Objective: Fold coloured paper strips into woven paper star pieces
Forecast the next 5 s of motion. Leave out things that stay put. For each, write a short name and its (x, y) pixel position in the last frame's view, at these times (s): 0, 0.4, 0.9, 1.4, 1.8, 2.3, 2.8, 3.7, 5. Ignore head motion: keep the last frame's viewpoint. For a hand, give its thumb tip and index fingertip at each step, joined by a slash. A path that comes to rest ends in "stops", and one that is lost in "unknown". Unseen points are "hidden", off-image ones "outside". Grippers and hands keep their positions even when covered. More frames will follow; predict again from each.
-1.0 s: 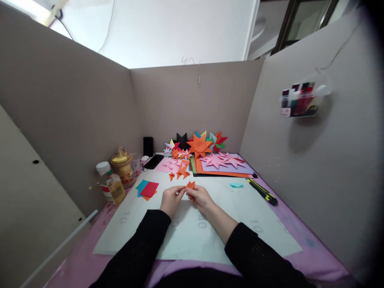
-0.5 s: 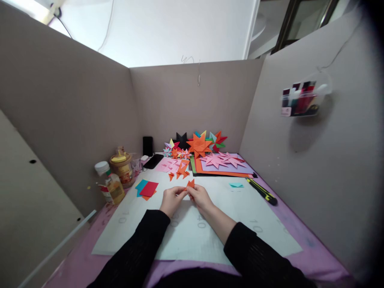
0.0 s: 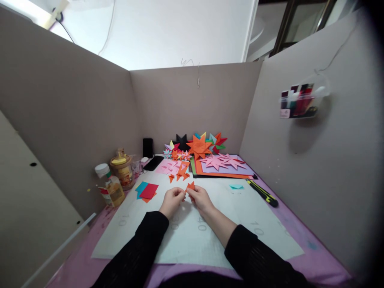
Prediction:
folded orange paper piece: (190, 187) (191, 187) (188, 187) (186, 188) (184, 198) (182, 198) (185, 193) (172, 176) hidden
right hand: (187, 189)/(190, 194) (188, 188)/(191, 193) (187, 188)/(189, 193) (186, 190)/(188, 195) (185, 195)/(187, 199) (184, 196)/(187, 199) (186, 193)/(188, 197) (176, 172)/(177, 174) (170, 209)/(166, 203)

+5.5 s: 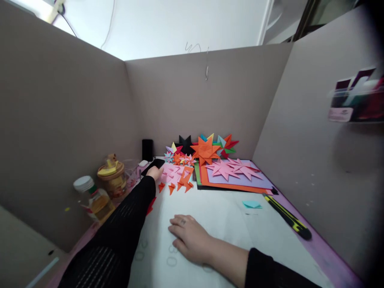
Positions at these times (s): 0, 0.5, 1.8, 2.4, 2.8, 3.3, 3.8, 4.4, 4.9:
folded orange paper piece: (161, 187) (161, 187) hidden (188, 201) (189, 203) (188, 203) stops
folded pink paper piece: (164, 178) (165, 170) (142, 190) (181, 209) (183, 209) (183, 209) (183, 209) (184, 213) (185, 214)
left hand: (163, 169)/(159, 170) (168, 168)/(163, 171) (145, 184)/(144, 185) (183, 206)/(182, 205) (183, 206)/(180, 203) (184, 206)/(180, 204) (184, 207)/(180, 205) (185, 208)/(182, 209) (184, 207)/(181, 210)
right hand: (174, 244)/(167, 230) (179, 233)/(172, 227) unknown

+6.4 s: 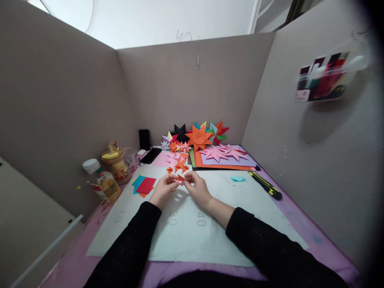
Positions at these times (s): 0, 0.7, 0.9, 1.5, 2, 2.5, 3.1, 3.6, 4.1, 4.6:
right hand: (186, 182)/(185, 178) (186, 181)/(184, 181) (186, 181)/(182, 180) (184, 181)/(181, 181) (184, 182)/(182, 182) (183, 182)/(181, 184) (183, 183)/(181, 185) (187, 179)/(190, 177) (188, 182)/(186, 181) (186, 183)/(187, 180)

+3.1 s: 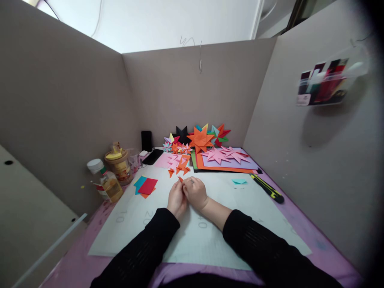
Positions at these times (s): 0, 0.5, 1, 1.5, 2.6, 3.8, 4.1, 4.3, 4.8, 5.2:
folded pink paper piece: hidden (183, 181) (183, 182) (183, 183) (182, 183) (183, 187) (185, 186) (184, 186) (184, 189) (183, 190)
left hand: (184, 180)/(184, 182) (182, 181)/(181, 177) (181, 186)/(186, 184) (182, 184)/(182, 185) (184, 184)/(184, 184) (179, 181)/(177, 186) (176, 178)/(175, 183) (178, 180)/(178, 184) (183, 182)/(182, 187) (183, 183)/(182, 187)
right hand: (185, 184)/(183, 186) (189, 180)/(192, 179) (190, 184)/(188, 182) (189, 184)/(189, 181) (189, 184)/(188, 182) (186, 183)/(190, 179) stops

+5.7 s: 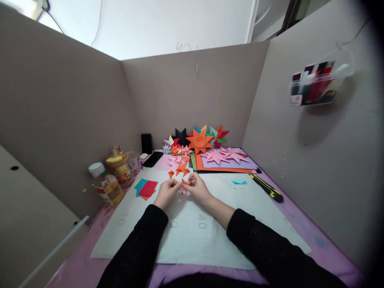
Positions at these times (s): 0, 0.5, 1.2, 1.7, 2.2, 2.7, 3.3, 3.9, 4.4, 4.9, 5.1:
folded orange paper piece: (184, 182) (199, 173) (195, 174) stops
folded pink paper piece: (184, 190) (196, 176) (191, 178) stops
folded orange paper piece: (170, 174) (170, 174) (170, 174) (170, 174) (177, 177) (185, 183) stops
left hand: (181, 183)/(179, 188) (168, 169)/(167, 172) (170, 160)/(168, 164) (173, 165)/(168, 166) unknown
right hand: (183, 185)/(189, 181) (198, 174)/(204, 173) (194, 177)/(199, 173) (194, 176)/(199, 173) (194, 177)/(199, 173) stops

